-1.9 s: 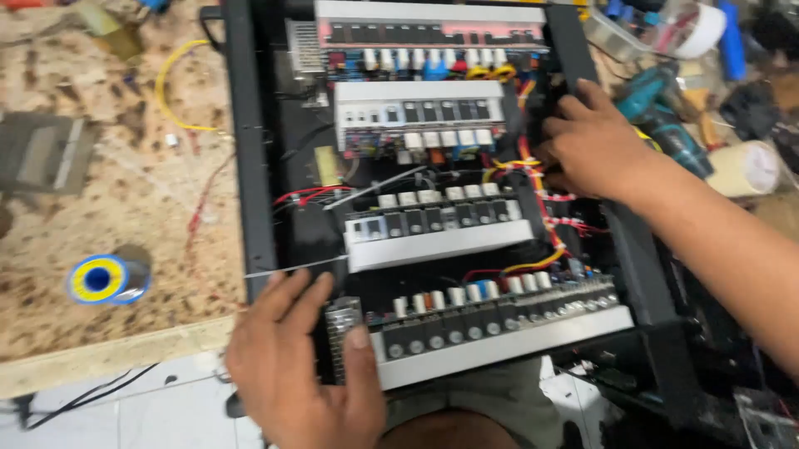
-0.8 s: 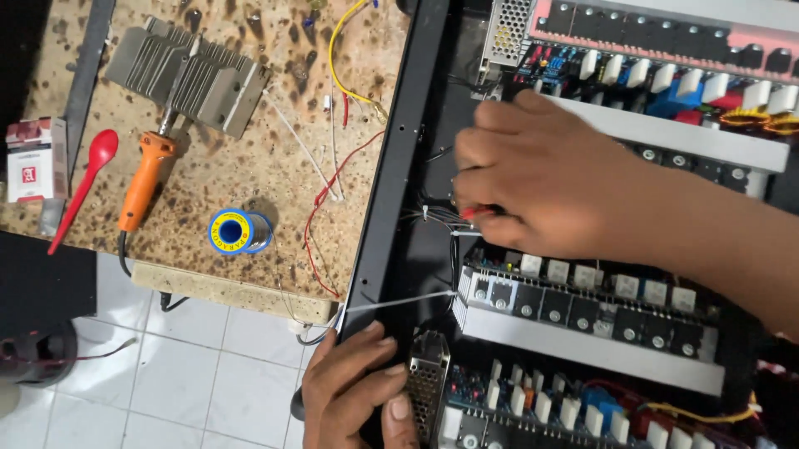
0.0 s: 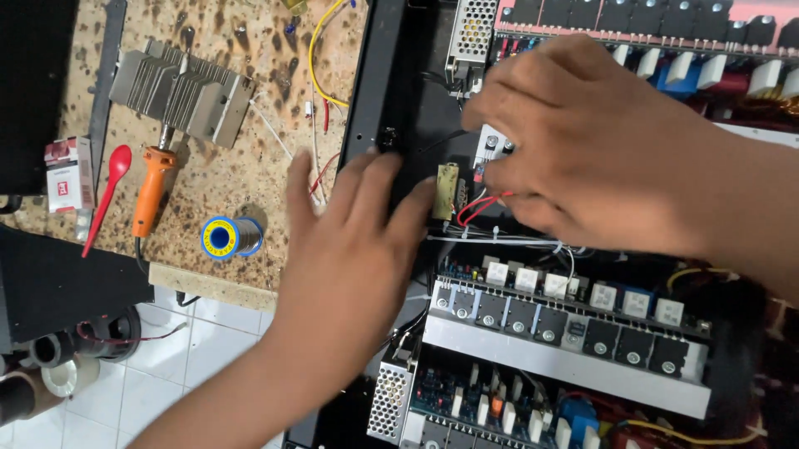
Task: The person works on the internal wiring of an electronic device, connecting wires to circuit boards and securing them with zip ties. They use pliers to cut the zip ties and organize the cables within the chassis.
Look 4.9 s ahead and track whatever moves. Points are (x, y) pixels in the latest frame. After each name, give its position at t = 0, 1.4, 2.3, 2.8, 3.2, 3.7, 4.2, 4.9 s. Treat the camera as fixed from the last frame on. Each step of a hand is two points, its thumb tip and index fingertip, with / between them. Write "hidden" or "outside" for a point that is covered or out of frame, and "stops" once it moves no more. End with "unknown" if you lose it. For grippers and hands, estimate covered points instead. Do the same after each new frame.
red and white wire bunch: (481, 203) (456, 206) (457, 204) (454, 215) (459, 212) (451, 201) (454, 216) (446, 221)
left hand: (410, 228)/(426, 187) (457, 216)/(441, 213) (442, 208)/(427, 211) (440, 207)/(424, 214) (439, 209)/(454, 203) (428, 211)/(441, 185) (420, 219)/(442, 184) (435, 227)/(438, 187)
right hand: (510, 203)/(517, 182) (458, 167)/(470, 186) (479, 180)/(453, 180) (501, 187)/(541, 225) (491, 197)/(496, 187) (456, 207)/(473, 201) (488, 210)/(535, 200) (476, 208)/(510, 209)

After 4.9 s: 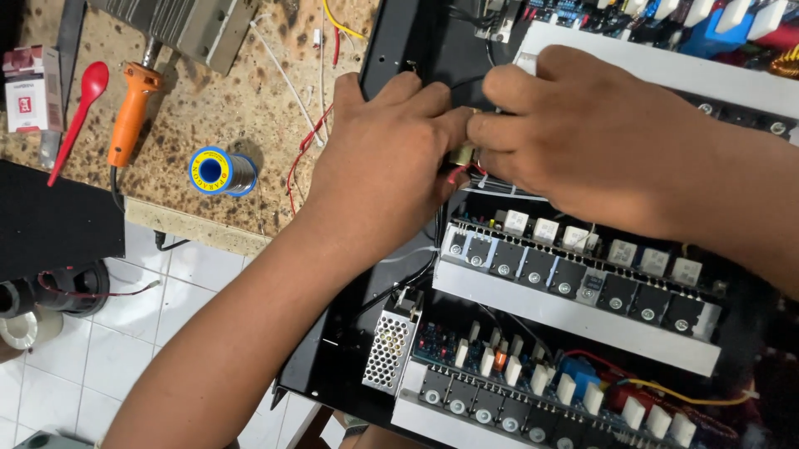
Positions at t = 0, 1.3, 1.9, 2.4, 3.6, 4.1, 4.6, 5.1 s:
red and white wire bunch: (464, 170) (479, 146) (503, 153) (501, 161) (496, 168) (492, 158) stops
left hand: (452, 176)/(460, 132) (462, 167)/(460, 158) (480, 166)/(467, 148) (461, 160)/(474, 160) (490, 132)/(484, 140) (434, 149)/(437, 156) (434, 136)/(436, 154) (418, 155)/(442, 136)
right hand: (498, 157)/(534, 162) (511, 117)/(520, 123) (550, 155)/(492, 140) (519, 133)/(580, 162) (543, 142)/(556, 170) (501, 168)/(543, 147) (506, 134)/(534, 160) (510, 154)/(523, 148)

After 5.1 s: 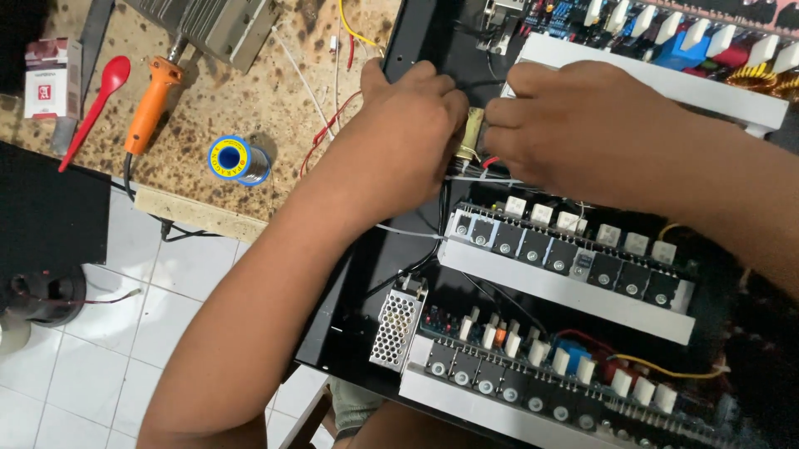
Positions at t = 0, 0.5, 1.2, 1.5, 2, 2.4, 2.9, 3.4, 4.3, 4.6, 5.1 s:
red and white wire bunch: (489, 161) (487, 162) (490, 158) (478, 153) (465, 155) (466, 155) (501, 153) (495, 150) (501, 148) (519, 167) (493, 160)
left hand: (425, 153)/(447, 136) (451, 152)/(445, 148) (452, 148)/(447, 145) (456, 160)/(476, 109) (447, 164)/(477, 110) (446, 160)/(476, 110) (463, 165)/(466, 148) (469, 137)/(491, 140) (484, 146)/(476, 154) (477, 135)/(458, 137) (468, 124)/(472, 142)
right hand: (507, 155)/(519, 150) (531, 133)/(498, 145) (529, 117)/(526, 141) (497, 109)/(535, 134) (504, 125)/(505, 144) (492, 133)/(496, 148) (495, 119)/(536, 135) (525, 124)/(500, 153) (512, 124)/(550, 121) (580, 158)/(610, 176) (552, 151)/(536, 157)

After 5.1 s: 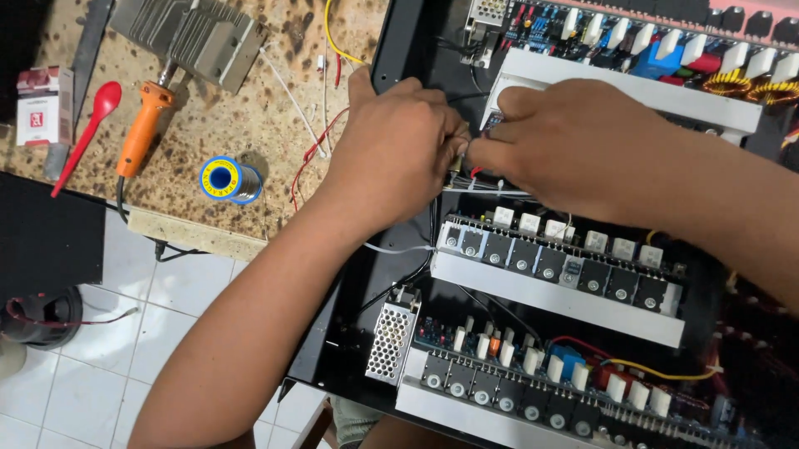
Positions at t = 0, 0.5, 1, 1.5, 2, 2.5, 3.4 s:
left hand: (448, 138)/(453, 155) (447, 125)/(453, 147) (459, 103)/(459, 127) (406, 47)/(431, 46) (397, 227)/(395, 218) (358, 233)/(375, 232) (358, 266)/(353, 247)
right hand: (532, 160)/(517, 166) (508, 160)/(487, 157) (539, 158)/(484, 157) (541, 183)/(486, 173) (525, 176)/(486, 154) (518, 184)/(438, 211) (521, 194)/(423, 219)

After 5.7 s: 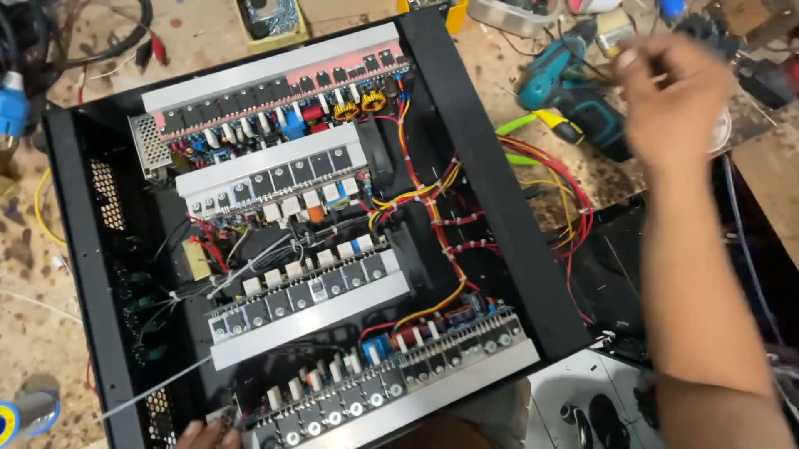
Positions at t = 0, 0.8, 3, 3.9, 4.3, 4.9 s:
white zip tie: (44, 306) (44, 306) hidden (138, 269) stops
left hand: (241, 445)/(239, 424) outside (227, 283)/(230, 277) (131, 293)/(128, 297) (119, 292)/(123, 301) (125, 291)/(130, 295)
right hand: (626, 49)/(617, 50) (442, 180)/(429, 164) (598, 122)/(590, 113) (286, 263)/(268, 244) (311, 244)/(280, 250) (284, 247)/(289, 258)

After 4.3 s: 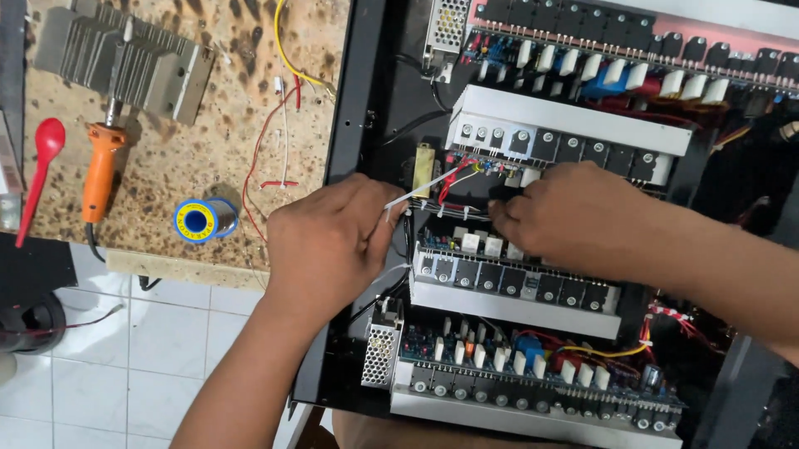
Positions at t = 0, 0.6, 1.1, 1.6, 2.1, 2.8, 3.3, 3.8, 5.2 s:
white zip tie: (421, 188) (421, 188) (407, 206) (617, 200) outside (601, 247) (568, 251) (586, 260) (535, 223)
left hand: (395, 200)/(391, 208) (400, 201)/(397, 204) (392, 215)/(397, 215) (763, 186)/(752, 29) (524, 243)/(534, 213) (490, 218)/(467, 232) (474, 206)/(493, 209) (470, 210)/(502, 202) (522, 208)/(518, 188)
right hand: (541, 222)/(500, 205) (539, 227)/(546, 249) (535, 208)/(519, 193) (622, 278)/(633, 237) outside (690, 315)/(678, 287) (655, 304)/(647, 273) (684, 285)/(671, 260) (571, 217)/(560, 199)

